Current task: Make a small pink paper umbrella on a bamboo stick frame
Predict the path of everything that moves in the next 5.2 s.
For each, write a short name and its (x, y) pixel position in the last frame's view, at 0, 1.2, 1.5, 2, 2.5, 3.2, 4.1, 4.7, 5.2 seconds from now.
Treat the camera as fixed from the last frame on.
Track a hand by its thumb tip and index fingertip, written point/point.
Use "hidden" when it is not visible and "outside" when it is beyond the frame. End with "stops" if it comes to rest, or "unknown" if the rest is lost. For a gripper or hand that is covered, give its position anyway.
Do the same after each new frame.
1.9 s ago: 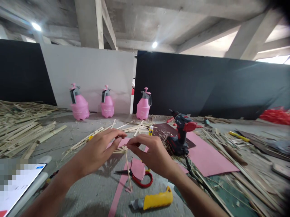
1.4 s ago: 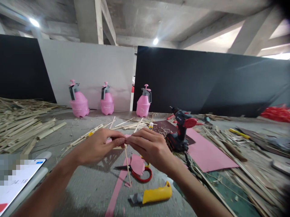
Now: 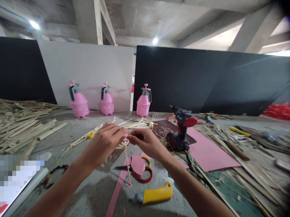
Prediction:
left hand: (126, 136)/(128, 134) (123, 141)/(125, 143) (123, 142)/(122, 145) (127, 140)/(122, 140) (125, 134)/(124, 143) (126, 142)/(124, 146) (128, 145)/(123, 147) (126, 145)/(122, 147) (122, 145)/(125, 139)
right hand: (128, 136)/(130, 144) (128, 138)/(126, 141) (127, 139)/(126, 142) (130, 137)/(128, 140) (129, 135)/(128, 138) (128, 138)/(127, 141) (129, 142)/(130, 148) (127, 142)/(129, 147) (129, 140)/(131, 144)

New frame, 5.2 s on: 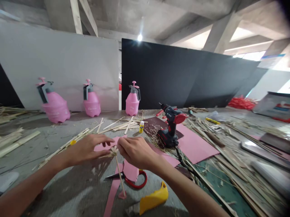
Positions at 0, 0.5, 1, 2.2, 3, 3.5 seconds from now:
left hand: (112, 152)/(115, 144) (118, 143)/(122, 146) (118, 150)/(116, 153) (116, 152)/(116, 154) (118, 152)/(118, 154) (120, 154)/(120, 156)
right hand: (120, 145)/(122, 149) (120, 141)/(122, 145) (118, 147)/(121, 151) (121, 146)/(124, 150) (121, 150)/(124, 155) (121, 147)/(125, 153)

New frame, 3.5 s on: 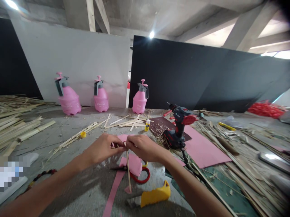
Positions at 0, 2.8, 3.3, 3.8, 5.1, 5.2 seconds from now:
pink paper umbrella with bamboo frame: (126, 146) (123, 150) (129, 146) (128, 148) (130, 156) (130, 156)
right hand: (127, 142)/(130, 149) (123, 155)/(123, 165) (126, 154)/(125, 164) (126, 158)/(125, 166) (134, 153)/(136, 160) (134, 153)/(138, 160)

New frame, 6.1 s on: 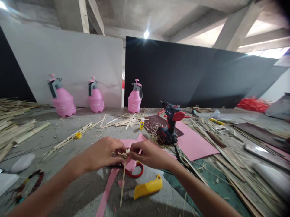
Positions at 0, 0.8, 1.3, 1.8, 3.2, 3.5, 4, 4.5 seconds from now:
right hand: (130, 154)/(133, 160) (131, 154)/(132, 159) (130, 152)/(133, 158) (130, 151)/(132, 155) (135, 150)/(130, 151) (135, 151)/(130, 153) stops

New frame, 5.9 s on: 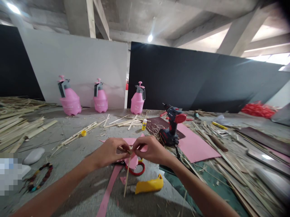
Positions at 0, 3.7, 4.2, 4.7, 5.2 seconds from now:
pink paper umbrella with bamboo frame: (130, 151) (127, 148) stops
right hand: (138, 151)/(132, 153) (136, 148)/(133, 148) (137, 146)/(134, 146) (139, 139)/(137, 139) (137, 137)/(133, 137)

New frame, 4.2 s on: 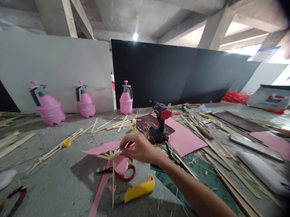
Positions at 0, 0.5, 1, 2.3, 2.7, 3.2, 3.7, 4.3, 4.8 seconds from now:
yellow glue stick: (134, 125) (134, 125) (134, 125) (134, 112) (125, 133) (123, 137) (124, 135) (133, 127) (130, 133)
tiny pink paper piece: hidden (122, 141) (118, 141) (108, 124) (103, 128) (105, 132) (107, 130) (106, 129) (108, 134)
right hand: (124, 150)/(120, 151) (124, 142)/(122, 143) (123, 140)/(118, 141) (128, 112)/(128, 116) (115, 136)/(113, 127) (111, 141)/(111, 130) (114, 137)/(114, 129) (119, 130)/(121, 127) (114, 135)/(115, 136)

